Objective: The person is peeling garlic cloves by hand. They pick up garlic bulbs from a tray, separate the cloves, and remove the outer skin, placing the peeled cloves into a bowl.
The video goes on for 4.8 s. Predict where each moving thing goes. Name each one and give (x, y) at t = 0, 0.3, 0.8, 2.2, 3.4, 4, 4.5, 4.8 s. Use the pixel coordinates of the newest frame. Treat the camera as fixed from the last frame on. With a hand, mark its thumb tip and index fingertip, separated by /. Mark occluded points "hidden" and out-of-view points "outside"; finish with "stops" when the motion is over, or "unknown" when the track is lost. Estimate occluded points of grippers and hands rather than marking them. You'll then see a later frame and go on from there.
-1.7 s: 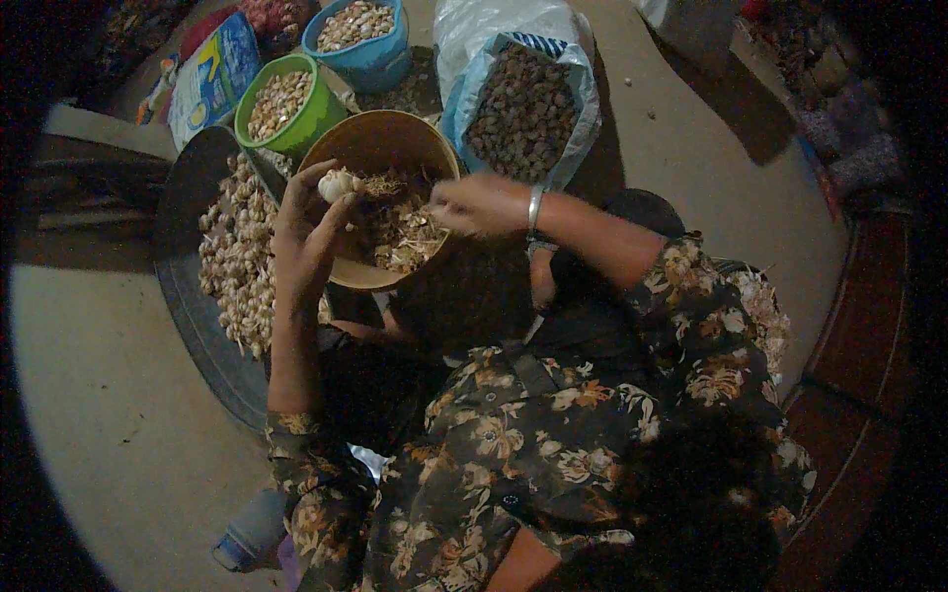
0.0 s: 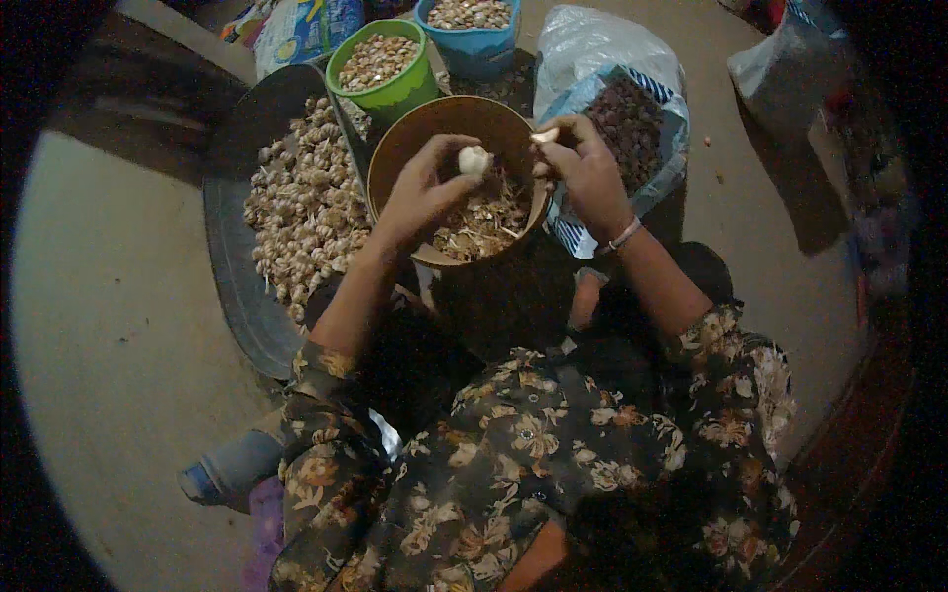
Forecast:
small white garlic bulb: (474, 161) (475, 173) (462, 141) (496, 161) (518, 159) (506, 171) (494, 162) (502, 159)
left hand: (472, 172)/(472, 138) (478, 193)/(477, 158) (460, 164)/(456, 123) (493, 175)/(500, 147) (496, 165)/(504, 150) (481, 160)/(492, 161) (492, 161)/(484, 161) (476, 140)/(477, 152)
right hand: (536, 141)/(532, 132) (568, 34)/(558, 18) (501, 125)/(494, 105) (506, 154)/(499, 161) (515, 136)/(492, 150) (509, 148)/(485, 161) (514, 145)/(490, 152) (519, 137)/(499, 136)

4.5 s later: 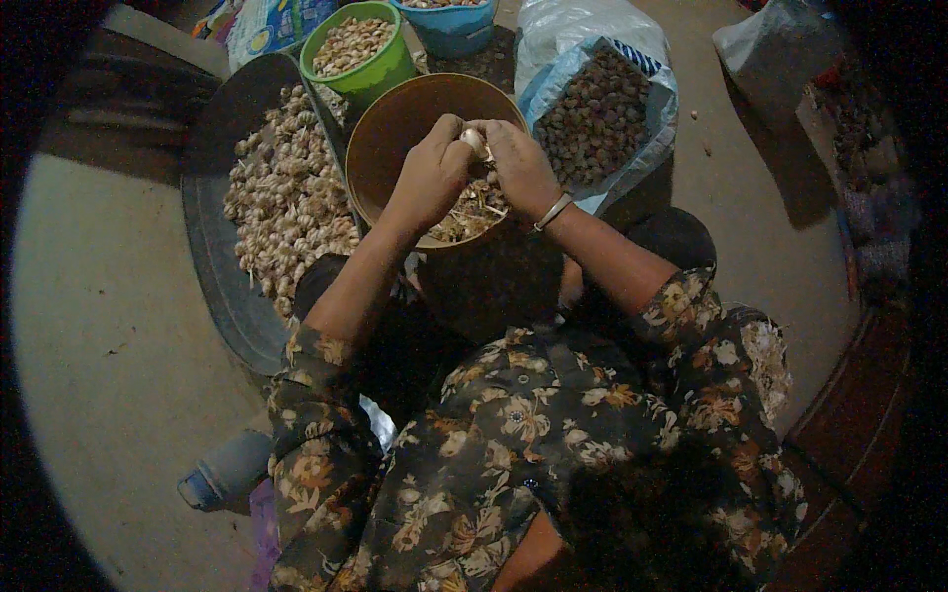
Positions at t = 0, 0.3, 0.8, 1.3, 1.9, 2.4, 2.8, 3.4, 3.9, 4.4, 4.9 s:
small white garlic bulb: (474, 142) (482, 139) (487, 116) hidden hidden hidden hidden hidden hidden hidden hidden
large garlic bulb: hidden hidden hidden hidden hidden hidden hidden (452, 99) (482, 98) (458, 115) (469, 120)
left hand: (471, 141)/(463, 141) (454, 120)/(456, 133) (497, 113)/(493, 113) (330, 126)/(339, 123) (311, 292)/(307, 292) (356, 297)/(361, 286) (337, 229)/(324, 222) (398, 157)/(400, 123) (485, 137)/(458, 66) (471, 152)/(456, 73) (481, 154)/(475, 82)
right hand: (494, 124)/(469, 132) (498, 115)/(479, 115) (459, 186)/(468, 146) (440, 220)/(433, 195) (492, 202)/(471, 185) (499, 203)/(480, 189) (487, 183)/(480, 163) (462, 131)/(456, 66) (475, 112)/(490, 80) (499, 107)/(494, 95) (483, 120)/(477, 102)

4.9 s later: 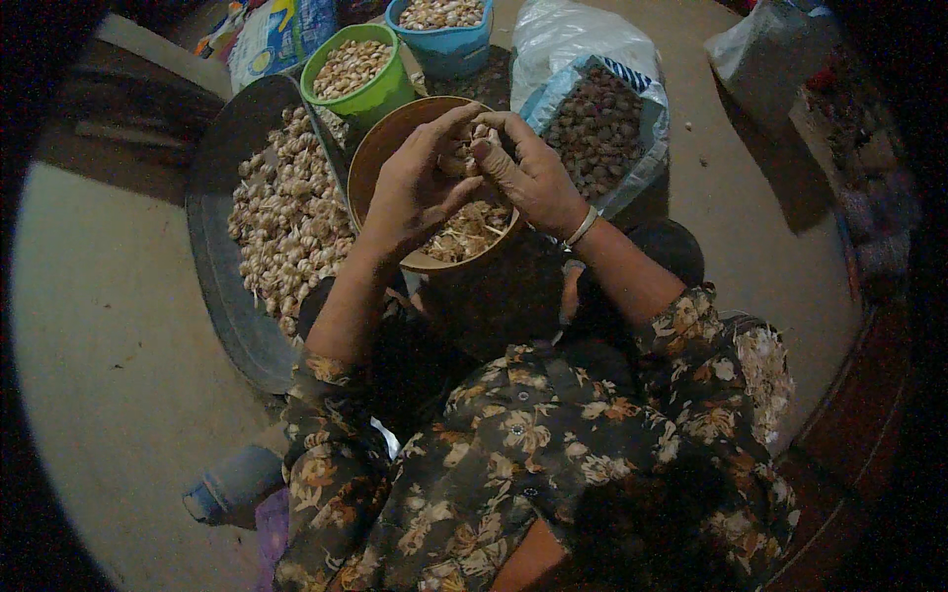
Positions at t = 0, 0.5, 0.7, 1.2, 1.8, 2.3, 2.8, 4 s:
large garlic bulb: (467, 147) (457, 158) (456, 150) (457, 164) (417, 163) (441, 160) (420, 156) (416, 162)
pinkish garlic clove: hidden hidden (495, 157) (496, 145) (497, 133) hidden hidden hidden
left hand: (479, 179)/(471, 110) (467, 193)/(463, 120) (465, 185)/(462, 115) (469, 191)/(464, 137) (419, 146)/(430, 135) (470, 157)/(453, 128) (457, 153)/(454, 137) (452, 156)/(455, 148)
right hand: (480, 146)/(475, 127) (486, 154)/(468, 125) (497, 134)/(471, 131) (514, 162)/(495, 184) (513, 78)/(470, 102) (500, 106)/(456, 126) (485, 145)/(472, 143) (484, 163)/(464, 163)

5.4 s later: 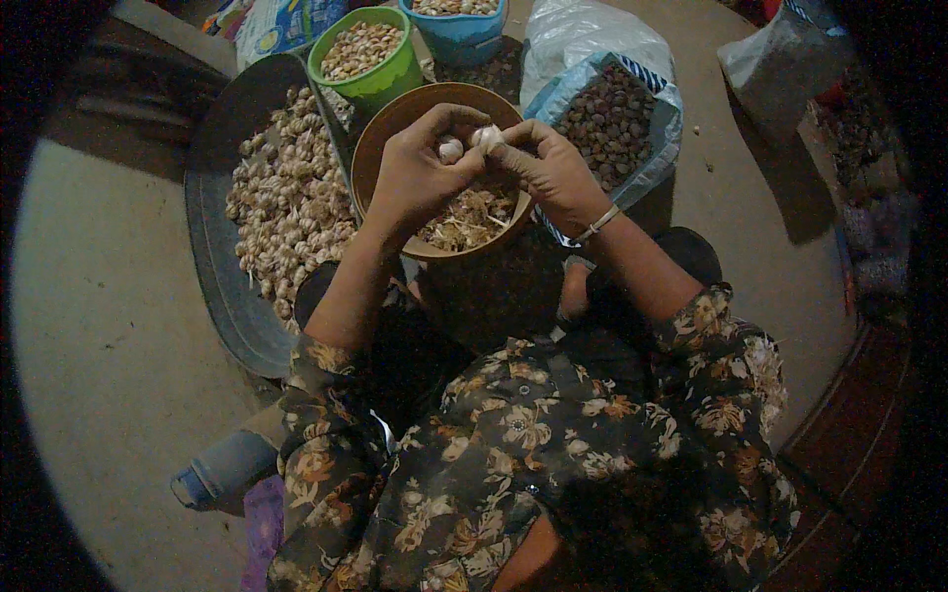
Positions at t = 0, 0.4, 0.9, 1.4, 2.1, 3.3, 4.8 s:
large garlic bulb: (450, 149) (449, 149) (462, 156) (421, 143) (437, 154) (439, 157) (444, 146)
left hand: (484, 148)/(480, 121) (478, 155)/(477, 131) (485, 166)/(489, 130) (460, 143)/(468, 133) (482, 157)/(485, 145) (468, 155)/(474, 141) (422, 101)/(455, 111)
right hand: (496, 146)/(496, 148) (490, 155)/(495, 150) (493, 154)/(501, 153) (488, 152)/(480, 152) (494, 156)/(489, 152) (497, 147)/(486, 163) (471, 164)/(466, 128)

